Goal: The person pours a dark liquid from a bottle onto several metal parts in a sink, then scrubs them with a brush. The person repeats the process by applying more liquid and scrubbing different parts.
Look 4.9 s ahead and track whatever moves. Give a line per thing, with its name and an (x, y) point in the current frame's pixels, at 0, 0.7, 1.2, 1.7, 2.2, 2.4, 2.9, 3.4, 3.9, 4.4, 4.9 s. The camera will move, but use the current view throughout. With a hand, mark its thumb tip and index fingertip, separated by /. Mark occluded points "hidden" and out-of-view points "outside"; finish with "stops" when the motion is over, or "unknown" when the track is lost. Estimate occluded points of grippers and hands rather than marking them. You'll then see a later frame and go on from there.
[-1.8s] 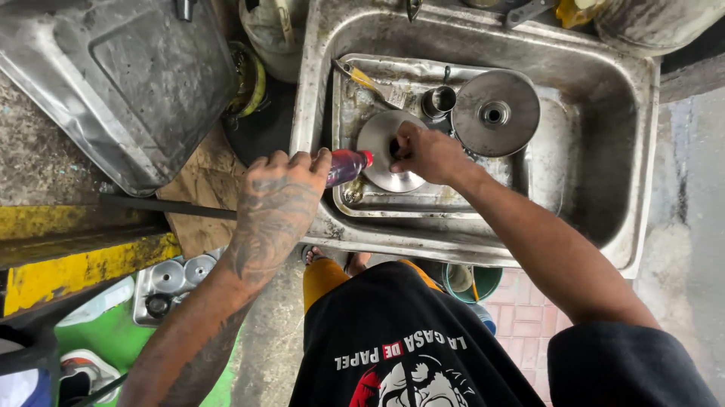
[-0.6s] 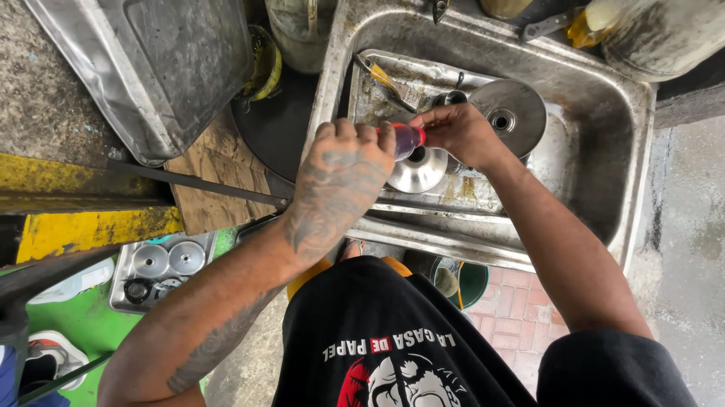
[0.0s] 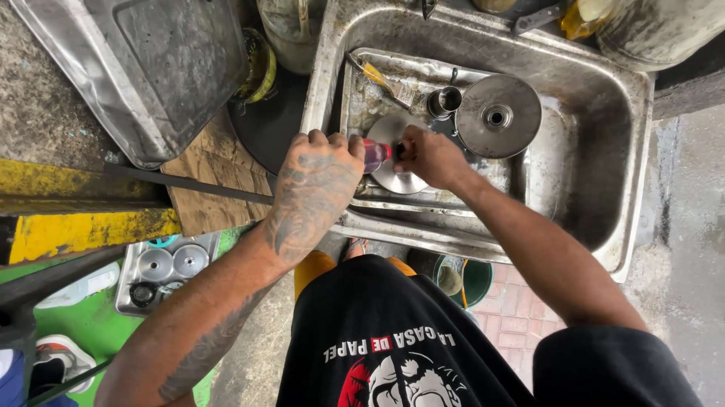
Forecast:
plastic bottle with red cap: (364, 155) (348, 156) (378, 150) (362, 149) (363, 156) (369, 153) (355, 163) (409, 144) (422, 118) (501, 153) (498, 131)
metal pulley disc with tubular hub: (400, 153) (398, 152) (404, 152) (404, 152) (400, 146) (401, 149) (406, 144) (441, 126) (471, 137) (503, 165) (528, 134)
left hand: (340, 163)/(351, 143) (325, 169)/(337, 150) (349, 156)/(359, 144) (340, 156)/(351, 140) (341, 163)/(354, 147) (348, 161)/(362, 144) (334, 171)/(342, 154) (376, 149)/(392, 129) (395, 138)/(405, 108) (457, 161)/(478, 132) (470, 139)/(487, 120)
right hand: (400, 170)/(409, 153) (397, 171)/(409, 157) (420, 140)/(406, 124) (408, 151)/(402, 130) (398, 137)/(394, 132) (398, 140)/(397, 136) (403, 191)/(400, 153) (445, 136)/(448, 110) (513, 112)/(496, 107) (540, 115)/(516, 135) (544, 147)/(546, 104)

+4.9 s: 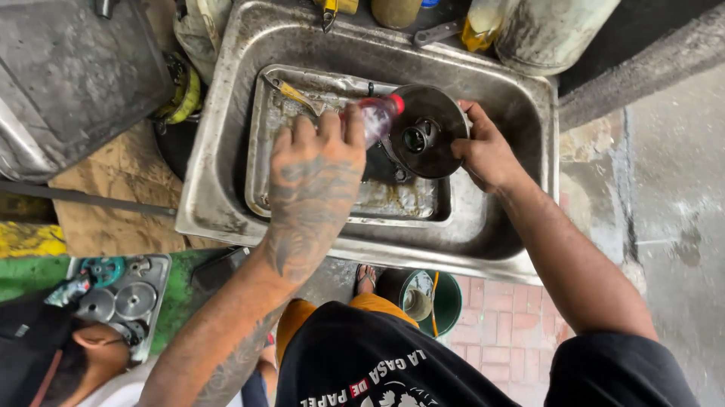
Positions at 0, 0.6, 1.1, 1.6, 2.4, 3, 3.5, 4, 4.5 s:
plastic bottle with red cap: (369, 121) (408, 109) (413, 108) (419, 131) (412, 159) (339, 133) (301, 102) (325, 99) (306, 84)
metal pulley disc with tubular hub: (425, 132) (435, 115) (437, 110) (433, 120) (436, 122) (413, 124) (368, 119) (385, 109) (381, 105)
left hand: (344, 130)/(354, 109) (388, 137)/(385, 103) (389, 138)/(388, 112) (390, 158)/(388, 129) (382, 179)/(390, 152) (322, 153)/(317, 127) (265, 121)/(272, 92) (289, 116)/(299, 83) (266, 108)/(275, 76)
right hand: (451, 148)/(446, 106) (455, 90)/(442, 82) (458, 55)/(440, 84) (466, 75)/(447, 71) (437, 84)/(438, 93) (436, 76)/(428, 89) (417, 90)/(409, 88) (390, 83)/(404, 92) (382, 72)/(390, 85)

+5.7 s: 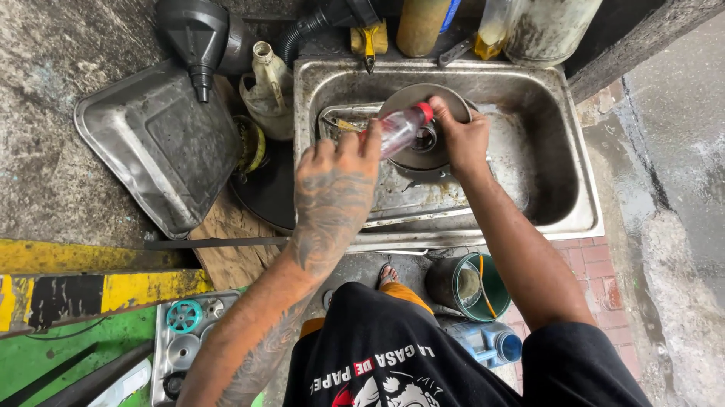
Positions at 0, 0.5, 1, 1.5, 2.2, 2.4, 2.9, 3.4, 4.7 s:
plastic bottle with red cap: (395, 131) (388, 146) (389, 141) (388, 149) (359, 123) (361, 125) (351, 120) (361, 130) (395, 130)
metal pulley disc with tubular hub: (426, 129) (422, 116) (429, 119) (420, 126) (424, 129) (425, 126) (408, 126) (405, 127) (423, 143)
left hand: (364, 154)/(371, 125) (360, 160)/(368, 131) (358, 162)/(368, 135) (351, 171)/(363, 141) (336, 142)/(344, 113) (330, 143)/(341, 118) (321, 131)/(329, 110) (330, 145)/(339, 124) (367, 149)/(375, 121)
right hand: (426, 97)/(431, 111) (434, 125)/(436, 92) (418, 131)/(438, 94) (420, 128)/(432, 100) (466, 95)/(451, 104) (471, 102)/(453, 99) (458, 118)/(436, 93) (433, 129)/(424, 108) (463, 101)/(448, 133)

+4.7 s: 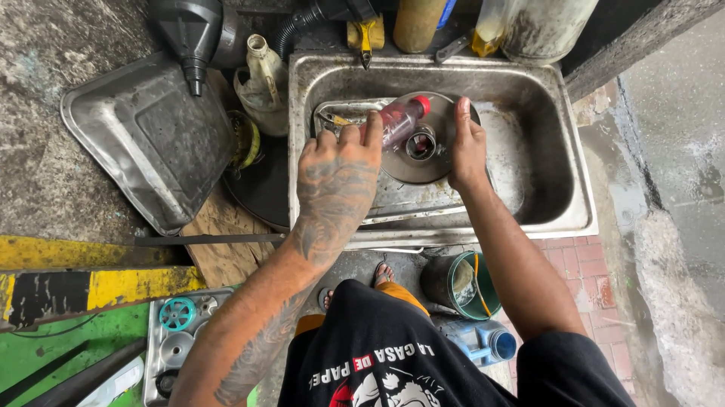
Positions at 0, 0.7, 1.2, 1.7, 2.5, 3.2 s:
plastic bottle with red cap: (392, 125) (380, 124) (374, 120) (395, 131) (396, 162) (361, 181)
left hand: (363, 144)/(372, 115) (352, 146)/(360, 119) (353, 156)/(351, 119) (363, 160)/(371, 123) (363, 178)/(377, 147) (343, 202)/(342, 171)
right hand: (461, 97)/(445, 130) (450, 103)/(445, 109) (438, 99)/(432, 115) (454, 107)/(434, 99) (448, 96)/(438, 100) (434, 105)/(435, 105)

